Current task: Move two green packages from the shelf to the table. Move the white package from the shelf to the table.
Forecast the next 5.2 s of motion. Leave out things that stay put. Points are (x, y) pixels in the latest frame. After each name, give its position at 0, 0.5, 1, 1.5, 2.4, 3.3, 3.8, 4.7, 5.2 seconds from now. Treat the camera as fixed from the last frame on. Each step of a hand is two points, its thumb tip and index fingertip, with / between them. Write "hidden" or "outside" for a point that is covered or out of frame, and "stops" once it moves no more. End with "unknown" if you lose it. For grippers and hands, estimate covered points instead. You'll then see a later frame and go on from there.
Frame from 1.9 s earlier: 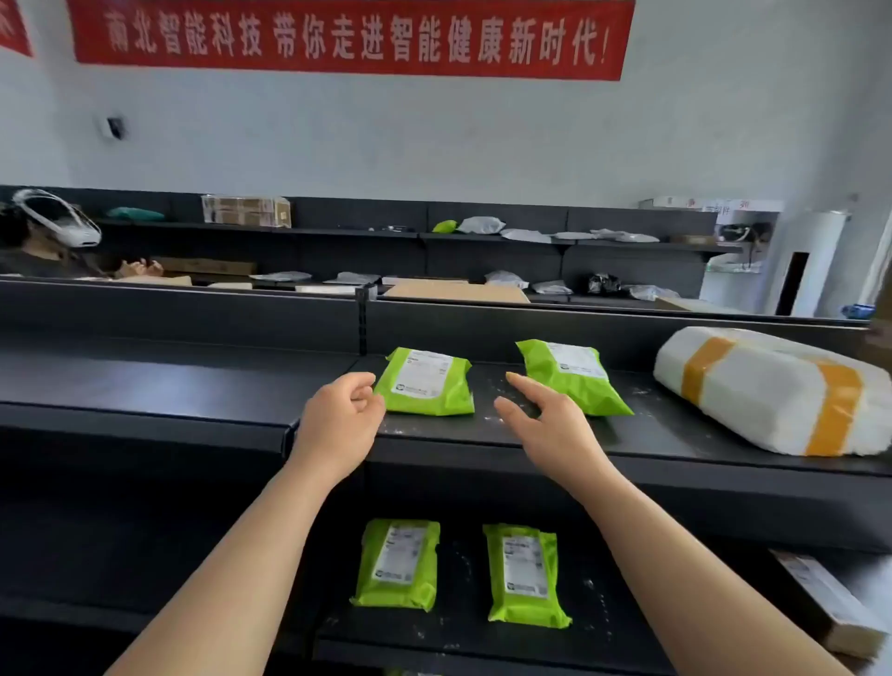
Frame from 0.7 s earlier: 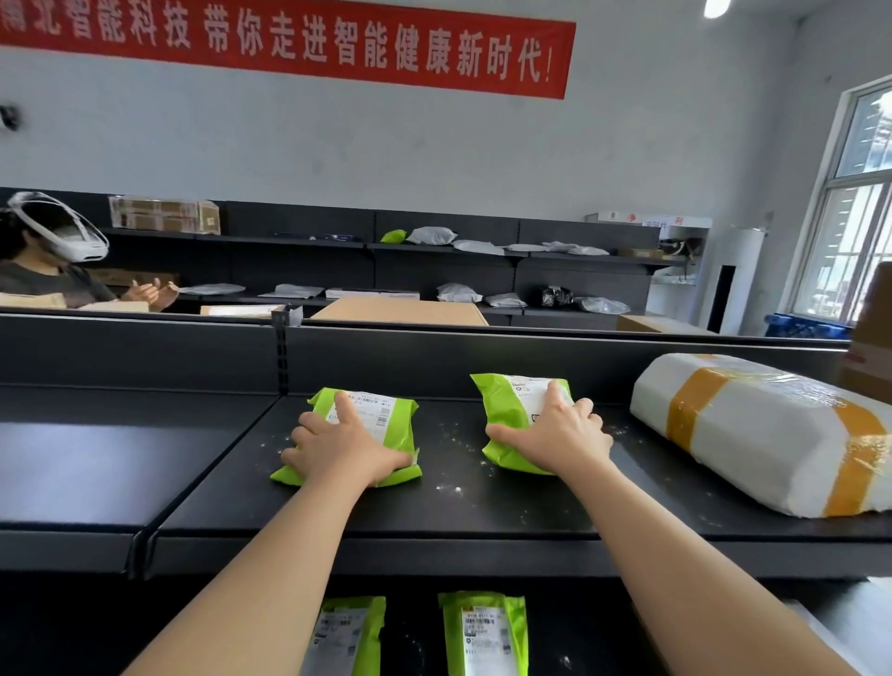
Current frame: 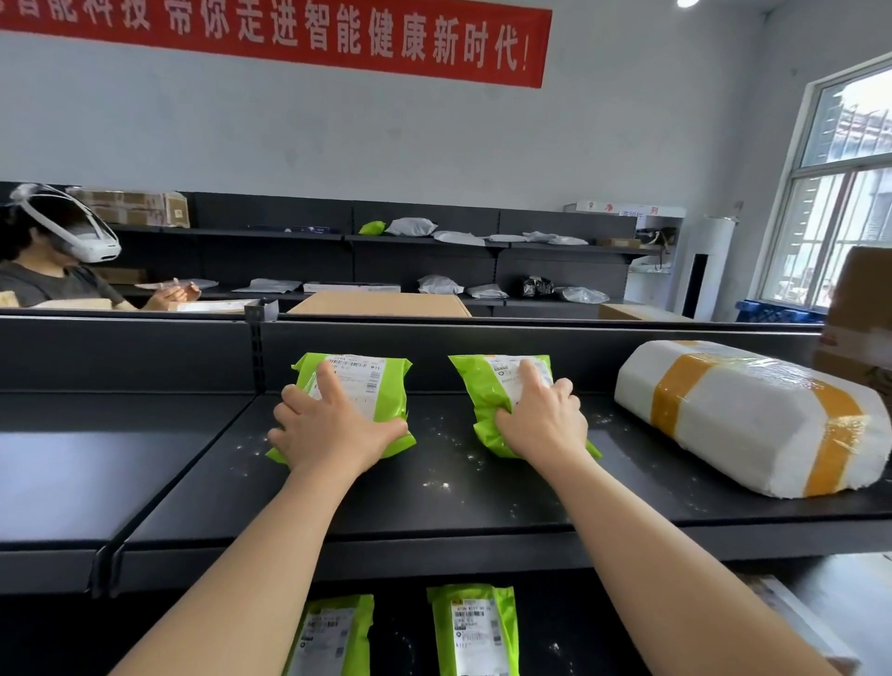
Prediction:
green plastic package with white label: (348, 406) (394, 410) (551, 453) outside outside outside outside outside outside
green plastic package with white label: (516, 404) (562, 413) (796, 531) outside hidden hidden outside hidden hidden
left hand: (405, 421)/(319, 364) (450, 436)/(360, 369) (623, 508)/(520, 400) outside unknown
right hand: (502, 409)/(526, 364) (551, 415)/(587, 364) (782, 536)/(860, 465) outside unknown

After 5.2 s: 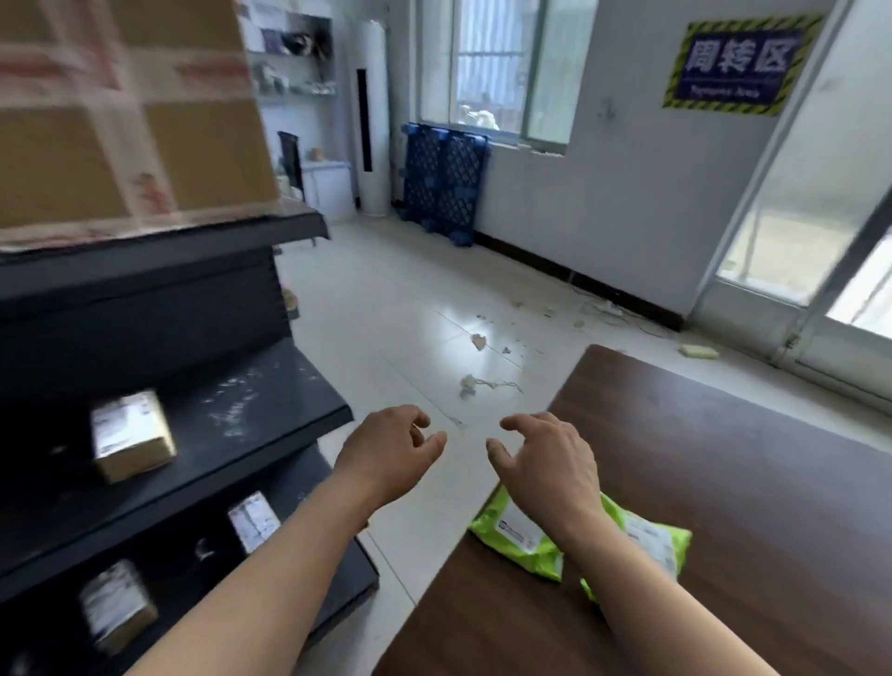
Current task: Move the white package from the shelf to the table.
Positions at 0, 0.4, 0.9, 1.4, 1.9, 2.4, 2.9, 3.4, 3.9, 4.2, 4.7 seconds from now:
white foam package with yellow tape: outside outside outside outside outside outside outside outside outside (172, 467) (863, 609)
left hand: (445, 427)/(429, 415) (167, 404)/(161, 393) outside outside outside outside outside unknown
right hand: (489, 435)/(501, 413) (245, 398)/(264, 378) outside outside outside outside outside outside outside (241, 517)/(389, 366) outside

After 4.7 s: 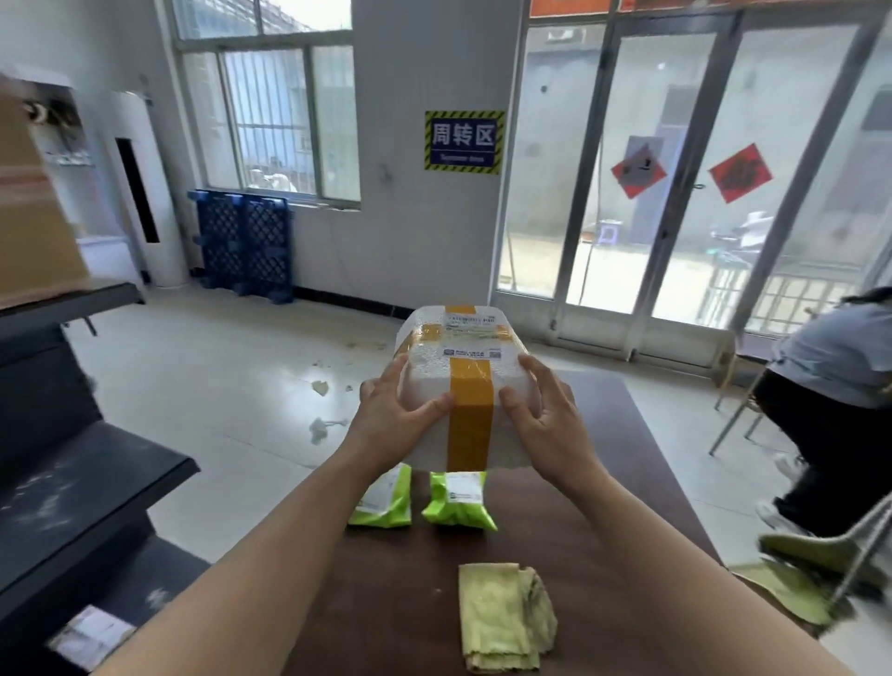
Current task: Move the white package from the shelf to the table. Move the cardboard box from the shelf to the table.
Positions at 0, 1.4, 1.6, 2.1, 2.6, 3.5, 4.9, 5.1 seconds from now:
white foam package with yellow tape: (464, 387) (561, 476) (559, 479) (557, 483) (558, 503) stops
large taped cardboard box: (31, 195) (31, 195) (31, 195) (31, 195) (31, 195) (31, 195) outside outside
left hand: (454, 390)/(409, 345) (556, 500)/(516, 472) (554, 513)/(515, 481) (550, 515)/(518, 489) (504, 429)/(494, 422) (74, 347)/(65, 340) outside outside
right hand: (505, 385)/(520, 350) (580, 500)/(590, 474) (577, 511)/(586, 482) (577, 513)/(586, 488) (534, 438)/(540, 411) (141, 354)/(149, 307) outside outside

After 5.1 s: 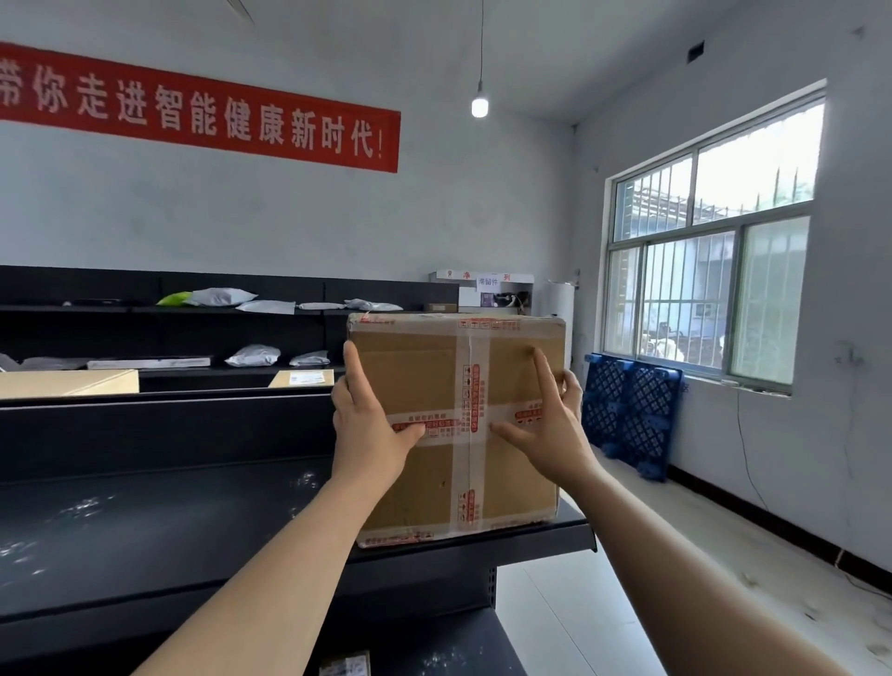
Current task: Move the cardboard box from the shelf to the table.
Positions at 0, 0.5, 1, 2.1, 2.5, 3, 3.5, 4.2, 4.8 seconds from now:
large taped cardboard box: (457, 426) (463, 426) (474, 414) outside hidden hidden hidden hidden hidden
left hand: (421, 421)/(346, 335) (418, 374)/(394, 321) (434, 387)/(395, 317) outside/(797, 500) unknown
right hand: (489, 423)/(537, 345) (486, 386)/(512, 319) (515, 401)/(543, 335) outside unknown

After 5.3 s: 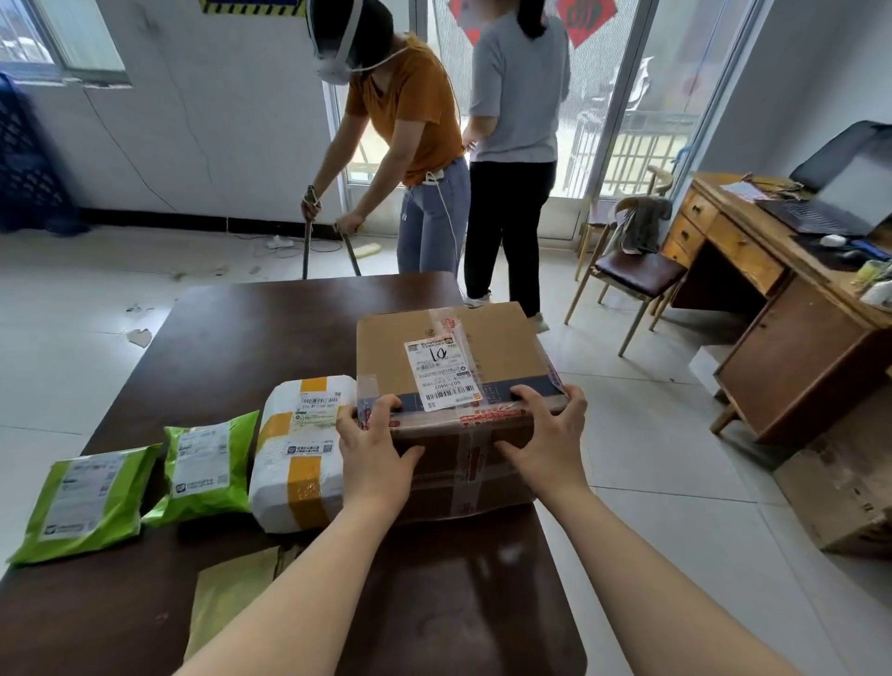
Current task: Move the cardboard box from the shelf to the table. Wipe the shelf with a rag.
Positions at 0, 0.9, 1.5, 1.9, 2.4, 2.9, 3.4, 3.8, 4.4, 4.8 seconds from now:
olive-green rag: (234, 597) (234, 597) (234, 597) (235, 626) (237, 621) (86, 600) outside outside hidden hidden
left hand: (418, 444)/(396, 402) (282, 450)/(286, 434) (114, 635)/(119, 616) (189, 629)/(173, 622) (200, 617)/(194, 610) (24, 608)/(12, 581) outside unknown
right hand: (497, 441)/(514, 387) (353, 458)/(362, 426) (240, 593)/(256, 566) (267, 596)/(294, 556) (259, 590)/(279, 548) (116, 576)/(141, 549) outside outside unknown

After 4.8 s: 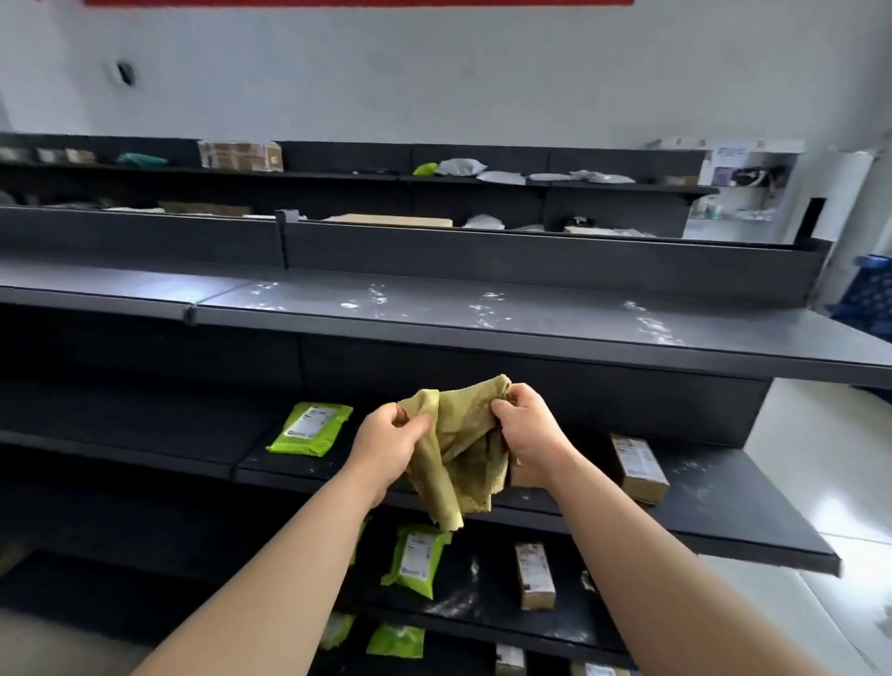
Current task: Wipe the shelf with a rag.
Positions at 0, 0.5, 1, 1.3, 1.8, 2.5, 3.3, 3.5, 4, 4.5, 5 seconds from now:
olive-green rag: (457, 446) (391, 368) (383, 311) (369, 311) (367, 328) (381, 331) (355, 323) (351, 321) (304, 314) (305, 324) (353, 326)
left hand: (431, 410)/(424, 425) (319, 339)/(303, 329) (307, 279)/(304, 278) (289, 270)/(302, 267) (294, 283)/(295, 279) (249, 293)/(256, 284) (228, 295)/(239, 292) (226, 296)/(240, 292) (210, 295)/(224, 292) stops
right hand: (495, 402)/(488, 402) (469, 309)/(464, 311) (458, 266)/(440, 259) (447, 264)/(426, 259) (410, 274)/(398, 278) (341, 298)/(380, 289) (320, 294)/(314, 285) (315, 294)/(306, 290) (267, 297)/(250, 287) (275, 303)/(246, 300) (290, 294)/(306, 292)

